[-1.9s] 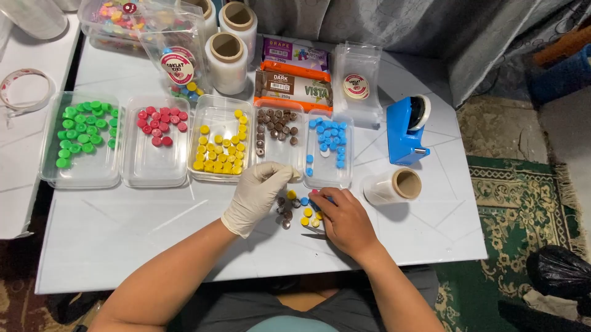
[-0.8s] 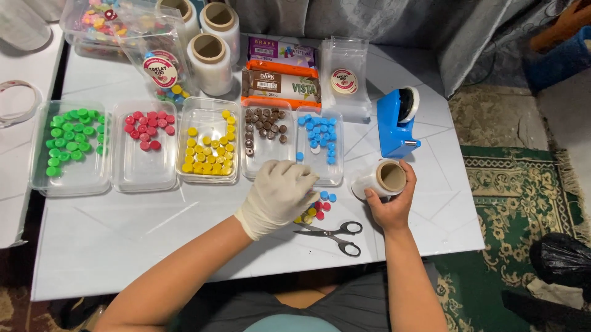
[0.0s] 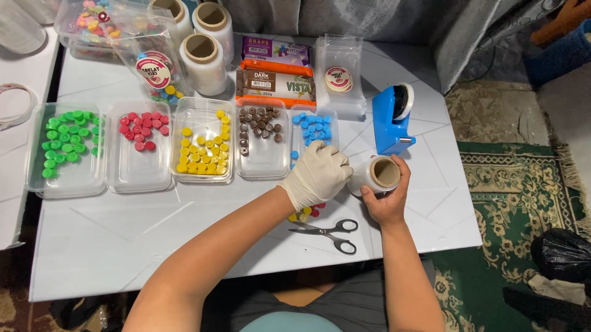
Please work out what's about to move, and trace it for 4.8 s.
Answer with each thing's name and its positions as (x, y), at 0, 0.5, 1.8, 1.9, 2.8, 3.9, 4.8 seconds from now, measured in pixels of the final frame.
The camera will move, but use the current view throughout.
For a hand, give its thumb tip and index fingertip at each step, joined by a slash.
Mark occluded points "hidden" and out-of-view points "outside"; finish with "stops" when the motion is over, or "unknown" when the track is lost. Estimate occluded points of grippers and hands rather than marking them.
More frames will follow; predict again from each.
black-handled scissors: (329, 232) (329, 232) (329, 232) (329, 232) (333, 235) (383, 192) (367, 206)
left hand: (349, 176)/(342, 174) (344, 192)/(340, 187) (352, 207)/(341, 189) (349, 193)/(339, 188) (342, 191)/(337, 189) (336, 194)/(333, 190) (328, 183)/(323, 185)
right hand: (361, 186)/(394, 156) (362, 186)/(397, 158) (346, 188)/(348, 189) (345, 187)/(348, 188) (364, 244)/(345, 226) (400, 198)/(391, 194) (388, 211)/(384, 218)

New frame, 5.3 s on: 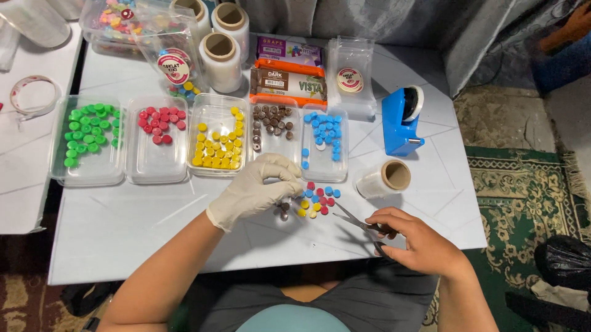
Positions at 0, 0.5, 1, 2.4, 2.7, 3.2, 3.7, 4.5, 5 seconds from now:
black-handled scissors: (367, 227) (320, 238) (315, 246) (304, 234) (326, 231) (333, 220) (320, 216) stops
small piece of clear wrapping film: (301, 197) (281, 221) (279, 230) (261, 206) (263, 205) (264, 203) (276, 202) (285, 176) (296, 171)
left hand: (301, 189)/(299, 190) (281, 214)/(283, 210) (281, 228)/(283, 223) (265, 191)/(262, 193) (265, 190)/(262, 195) (264, 190)/(261, 196) (277, 199)/(271, 205) (280, 180)/(274, 184) (293, 189)/(276, 141)
right hand: (382, 247)/(365, 222) (329, 265)/(316, 239) (326, 274)/(313, 247) (318, 245)/(307, 230) (343, 237)/(333, 227) (352, 224)/(343, 222) (315, 215)/(311, 201) (292, 174)/(292, 182) (301, 165)/(300, 171)

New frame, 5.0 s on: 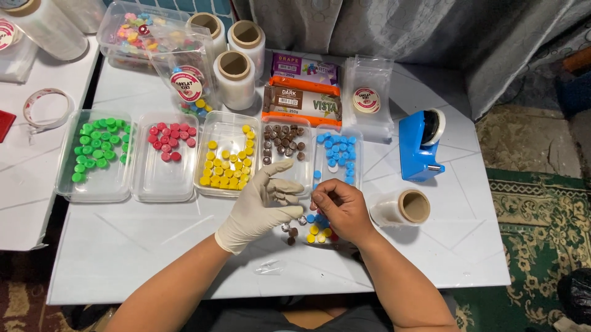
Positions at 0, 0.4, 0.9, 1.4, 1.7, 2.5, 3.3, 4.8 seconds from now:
left hand: (305, 217)/(289, 165) (296, 196)/(285, 167) (297, 199)/(289, 171) (299, 202)/(291, 175) (302, 201)/(294, 175) (117, 126)/(111, 123) (125, 123)/(119, 124) (308, 182)/(310, 183)
right hand: (314, 192)/(313, 198) (310, 193)/(310, 200) (308, 203)/(304, 190) (312, 195)/(305, 195) (313, 192)/(308, 192) (319, 192)/(315, 195) (317, 193)/(312, 194) (326, 197)/(321, 198)

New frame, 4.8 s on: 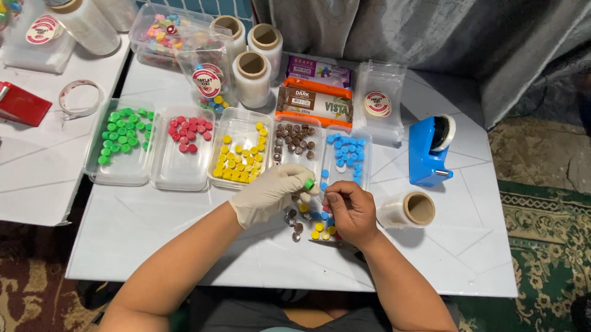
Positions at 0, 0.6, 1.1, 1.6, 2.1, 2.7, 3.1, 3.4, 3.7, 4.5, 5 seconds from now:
round green candy: (309, 184) (311, 193) (312, 197) (314, 195) (309, 195) (306, 202) (305, 200) (307, 204) (308, 204) (309, 199) (316, 196)
small piece of clear wrapping film: (322, 196) (313, 193) (313, 197) (314, 194) (310, 195) (306, 200) (305, 199) (307, 203) (309, 202) (309, 199) (315, 196)
left hand: (315, 177)/(317, 178) (316, 187)/(318, 191) (316, 195)/(322, 192) (270, 218)/(321, 188) (317, 201)/(319, 190) (311, 197)/(315, 192) (308, 194)/(310, 186) (310, 199)/(310, 190) (312, 202)/(312, 191) (307, 198)/(303, 176) (312, 202)/(309, 188)
right hand: (332, 192)/(327, 192) (320, 191)/(316, 190) (318, 192)/(315, 190) (321, 191)/(318, 188) (314, 194)/(311, 192) (317, 192)/(311, 192) (315, 192)/(309, 190) (315, 194)/(312, 191) (316, 193)/(316, 190) (305, 203)/(309, 197) (314, 196)/(315, 198)

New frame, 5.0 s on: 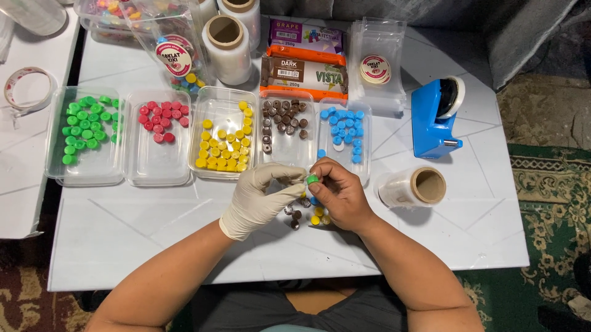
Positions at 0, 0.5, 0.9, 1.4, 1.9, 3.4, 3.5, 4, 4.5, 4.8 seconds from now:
round green candy: (312, 180) (308, 184) (305, 192) (304, 191) (308, 185) (302, 183) (302, 184) (307, 186) (303, 186) (297, 186)
small piece of clear wrapping film: (311, 180) (307, 184) (305, 192) (304, 191) (308, 185) (302, 183) (302, 184) (307, 186) (303, 186) (297, 186)
left hand: (309, 187)/(304, 172) (301, 182)/(300, 179) (308, 191)/(293, 165) (303, 183)/(274, 143) (306, 188)/(301, 173) (308, 185)/(309, 172) (309, 188)/(308, 174) (308, 191)/(309, 175) (307, 192)/(309, 178) (298, 189)/(304, 182)
right hand: (310, 181)/(312, 182) (309, 185)/(306, 189) (305, 195)/(298, 183) (305, 195)/(299, 180) (307, 188)/(311, 179) (306, 191)/(305, 189) (308, 190)/(305, 189) (308, 190)/(317, 181) (308, 190)/(311, 178) (303, 191)/(300, 183)

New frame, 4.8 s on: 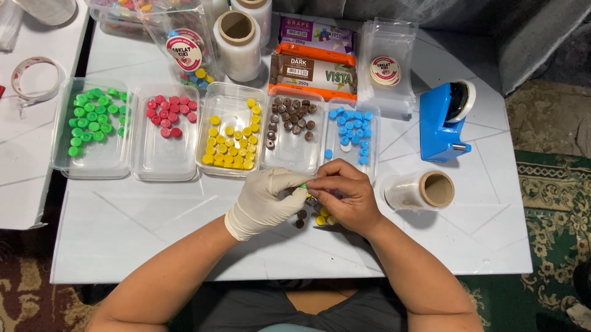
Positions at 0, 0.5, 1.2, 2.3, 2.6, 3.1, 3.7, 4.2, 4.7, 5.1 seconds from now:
round green candy: (304, 185) (306, 186) (310, 196) (302, 195) (305, 198) (303, 189) (300, 178) (296, 174) stops
small piece of clear wrapping film: (304, 185) (306, 186) (310, 196) (302, 195) (305, 198) (303, 189) (300, 178) (296, 174) stops
left hand: (304, 189)/(311, 181) (309, 189)/(312, 181) (319, 212)/(313, 187) (315, 208)/(306, 187) (320, 214)/(312, 190) (319, 202)/(317, 188) (312, 183)/(310, 172) (299, 178)/(304, 171) stops
right hand: (310, 190)/(308, 182) (314, 190)/(308, 193) (315, 194)/(313, 197) (309, 200)/(304, 192) (310, 197)/(306, 194) (313, 191)/(311, 194) (318, 188)/(313, 185) (526, 124)/(527, 116) (469, 134)/(463, 132) (466, 151)/(458, 155)

